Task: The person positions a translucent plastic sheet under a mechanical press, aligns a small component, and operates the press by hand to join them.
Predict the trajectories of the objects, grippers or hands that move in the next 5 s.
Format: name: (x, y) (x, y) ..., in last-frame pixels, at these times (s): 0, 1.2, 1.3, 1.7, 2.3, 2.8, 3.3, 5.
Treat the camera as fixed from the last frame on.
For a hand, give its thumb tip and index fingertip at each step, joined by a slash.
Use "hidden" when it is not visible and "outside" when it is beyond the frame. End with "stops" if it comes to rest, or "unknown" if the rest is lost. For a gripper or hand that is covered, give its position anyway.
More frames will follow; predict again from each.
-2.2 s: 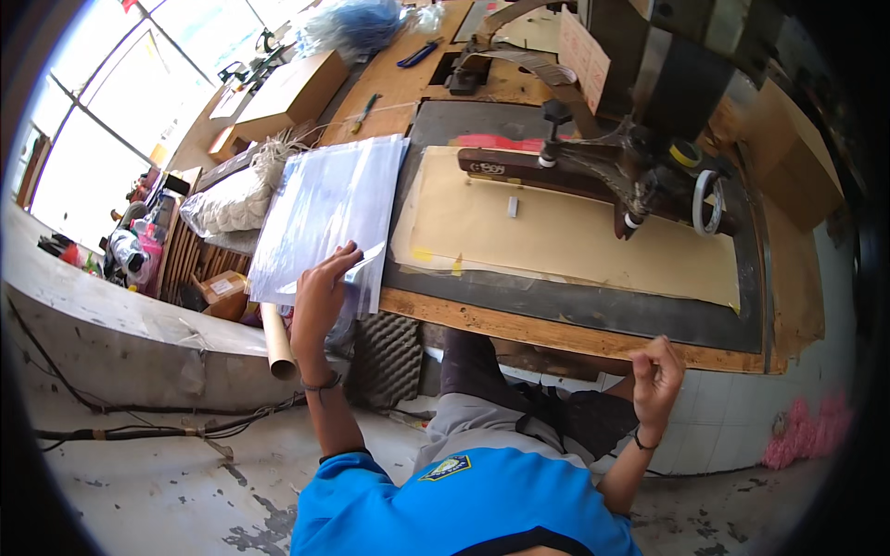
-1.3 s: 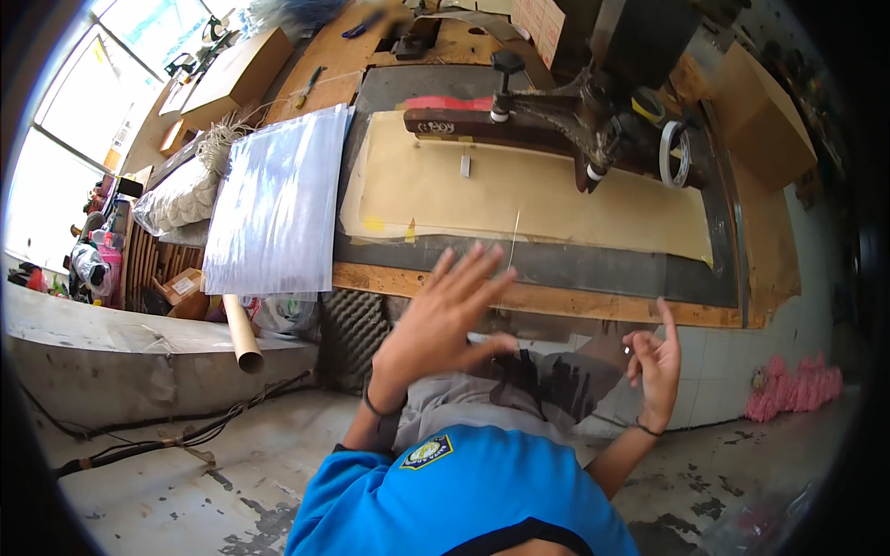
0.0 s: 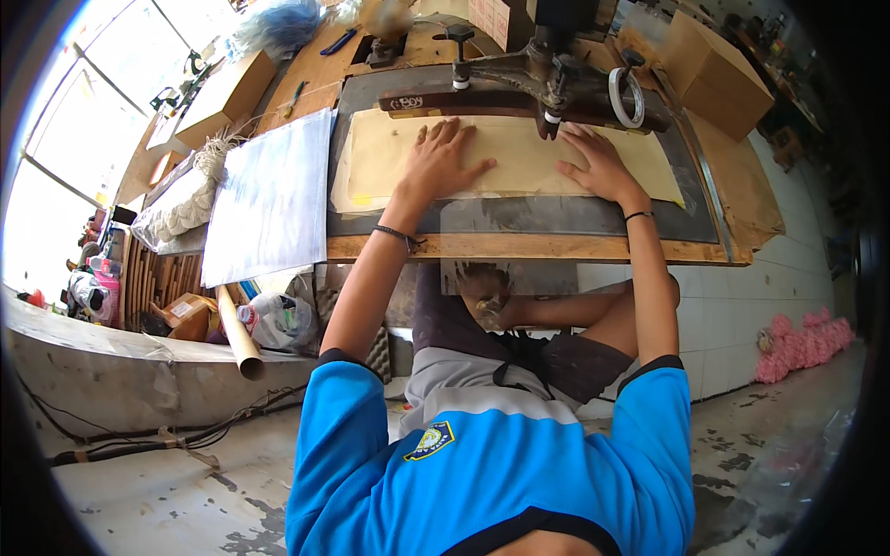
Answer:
clear plastic sheet: (517, 197) (523, 201) (523, 202) (522, 199) (503, 203) (520, 207) (541, 204) (547, 200)
left hand: (492, 161)/(469, 126) (486, 150)/(470, 118) (484, 151)/(469, 120) (490, 152)/(472, 121) (491, 154)/(474, 122) (480, 154)/(465, 126) (459, 177)/(452, 142) (465, 240)/(460, 212)
right hand: (559, 166)/(562, 134) (569, 151)/(577, 127) (575, 156)/(579, 131) (557, 167)/(566, 135) (507, 151)/(515, 126) (569, 165)/(576, 145) (589, 160)/(590, 143) (615, 227)/(616, 215)

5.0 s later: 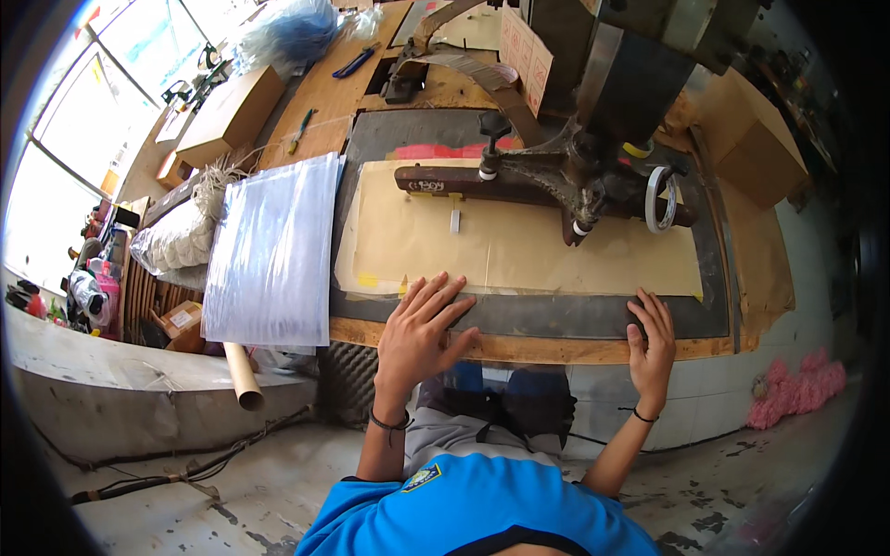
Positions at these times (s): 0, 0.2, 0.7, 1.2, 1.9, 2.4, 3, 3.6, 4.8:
left hand: (473, 330)/(471, 299) (469, 328)/(469, 300) (462, 326)/(464, 297) (465, 330)/(463, 297) (466, 333)/(465, 295) (466, 332)/(465, 295) (469, 331)/(466, 295) (470, 328)/(465, 296) (480, 313)/(465, 264)

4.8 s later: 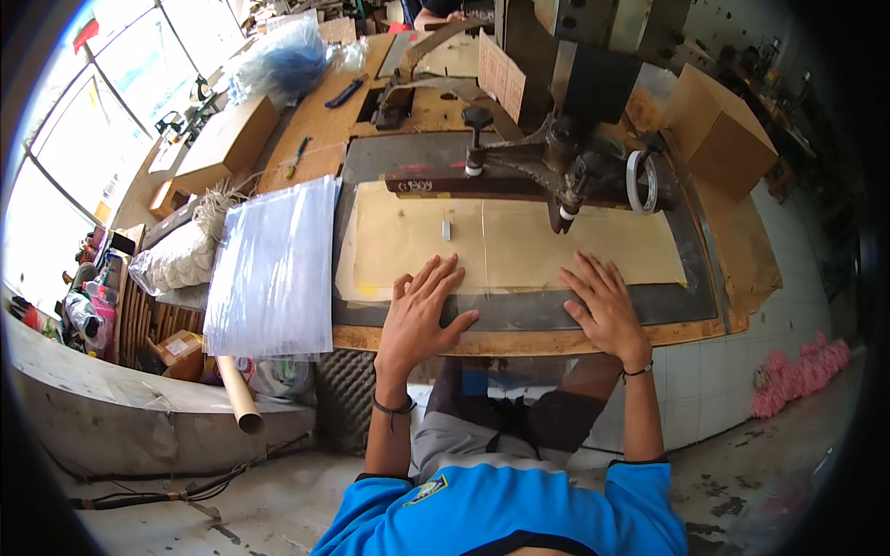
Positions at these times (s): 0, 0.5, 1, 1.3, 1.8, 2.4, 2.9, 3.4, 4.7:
clear plastic sheet: (553, 289) (561, 290) (556, 294) (559, 305) (553, 318) (544, 312) (528, 287) (527, 272) (557, 283)
left hand: (475, 314)/(458, 269) (487, 283)/(484, 248) (499, 269)/(496, 247) (509, 303)/(510, 277) (487, 311)/(481, 265) (507, 315)/(485, 261) (509, 250)/(482, 203) (497, 235)/(467, 191) (461, 281)/(452, 251)
right hand: (564, 307)/(563, 271) (598, 269)/(603, 238) (595, 273)/(598, 258) (583, 292)/(586, 267) (604, 306)/(611, 268) (587, 309)/(596, 272) (575, 245)/(580, 213) (576, 236)/(580, 210) (618, 273)/(617, 259)

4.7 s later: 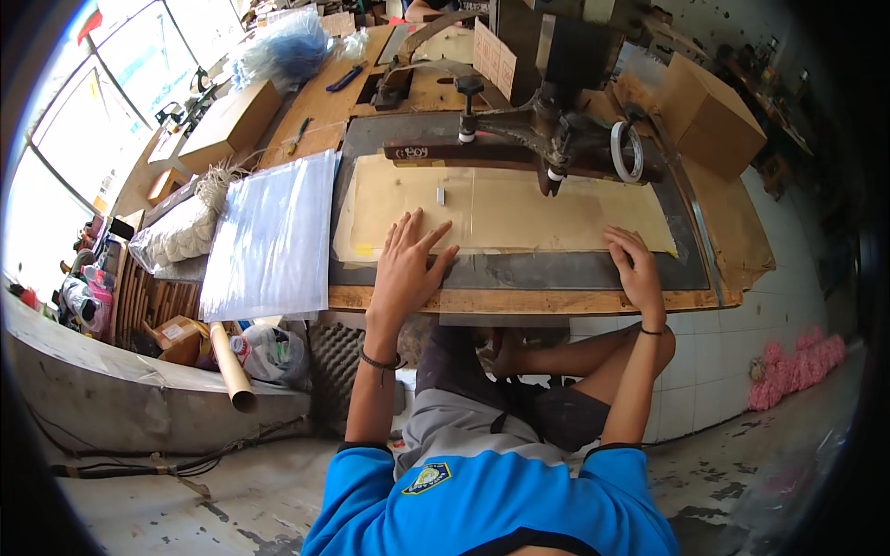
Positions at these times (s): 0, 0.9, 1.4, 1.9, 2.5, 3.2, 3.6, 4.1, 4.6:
left hand: (452, 247)/(444, 219) (444, 252)/(444, 228) (439, 253)/(440, 234) (438, 264)/(441, 247) (450, 275)/(442, 236) (450, 274)/(447, 242) stops
right hand: (605, 242)/(604, 230) (605, 250)/(602, 240) (604, 253)/(601, 245) (608, 261)/(607, 258) stops

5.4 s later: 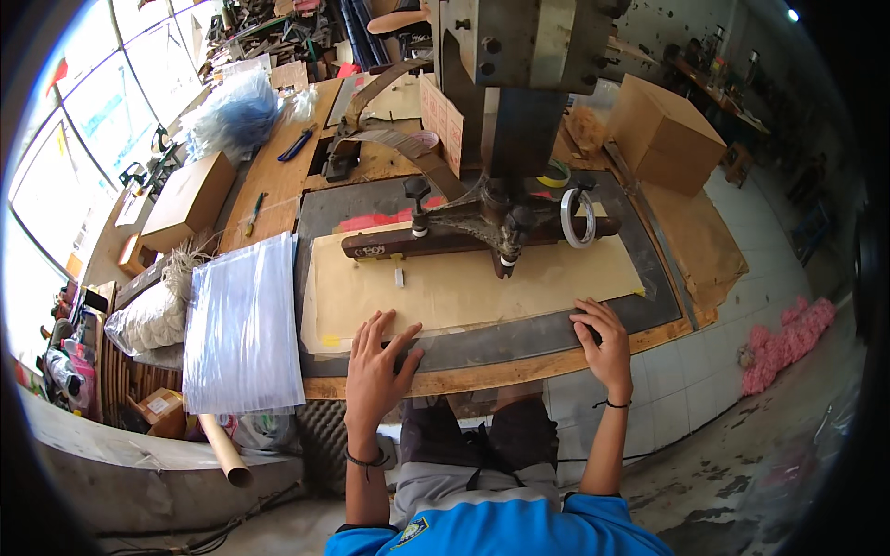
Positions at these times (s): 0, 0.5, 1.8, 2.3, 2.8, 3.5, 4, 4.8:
clear plastic sheet: (503, 322) (511, 319) (505, 320) (504, 317) (513, 321) (525, 353) (534, 358) (521, 330)
left hand: (419, 352)/(416, 328) (424, 350)/(421, 327) (418, 348)/(415, 327) (420, 350)/(422, 325) (429, 358)/(422, 325) (479, 361)/(473, 339) (508, 337)/(494, 305) (503, 277)/(504, 289)
right hand: (576, 324)/(576, 319) (580, 320)/(581, 316) (578, 319)/(579, 314) (513, 330)/(518, 297) (530, 345)/(525, 310) (562, 312)/(563, 285) (561, 317)/(562, 302) (530, 302)/(530, 298)

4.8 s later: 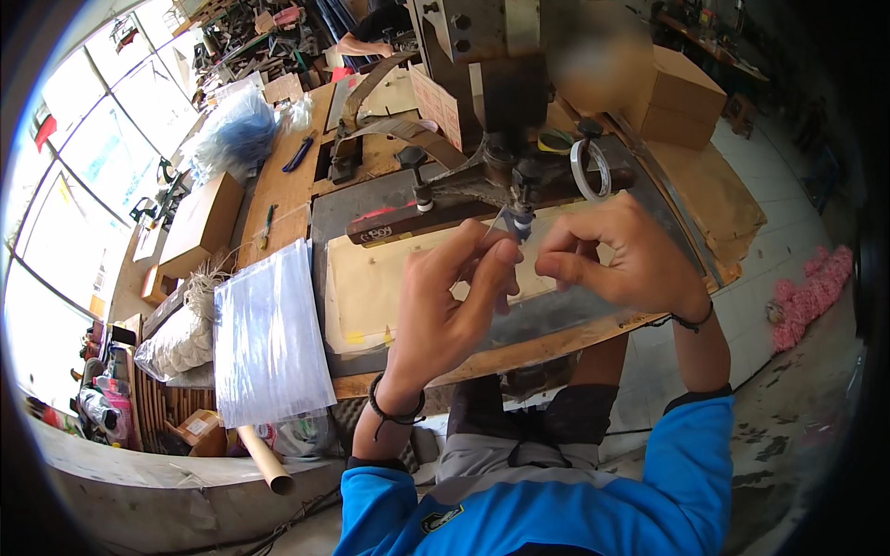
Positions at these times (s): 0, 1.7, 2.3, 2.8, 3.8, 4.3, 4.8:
clear plastic sheet: (535, 299) (518, 333) (509, 322) (511, 316) (513, 306) (521, 302) (547, 306)
left hand: (509, 246)/(513, 259) (467, 290)/(473, 296) (476, 328)/(470, 291) (476, 330)/(477, 296) (478, 342)/(476, 305) (475, 338)/(480, 304) (491, 392)/(513, 360)
right hand: (541, 269)/(542, 265) (520, 319)/(501, 277) (504, 333)/(482, 300) (509, 319)/(490, 289) (502, 309)/(485, 283) (548, 337)/(533, 301) (604, 340)/(600, 297)

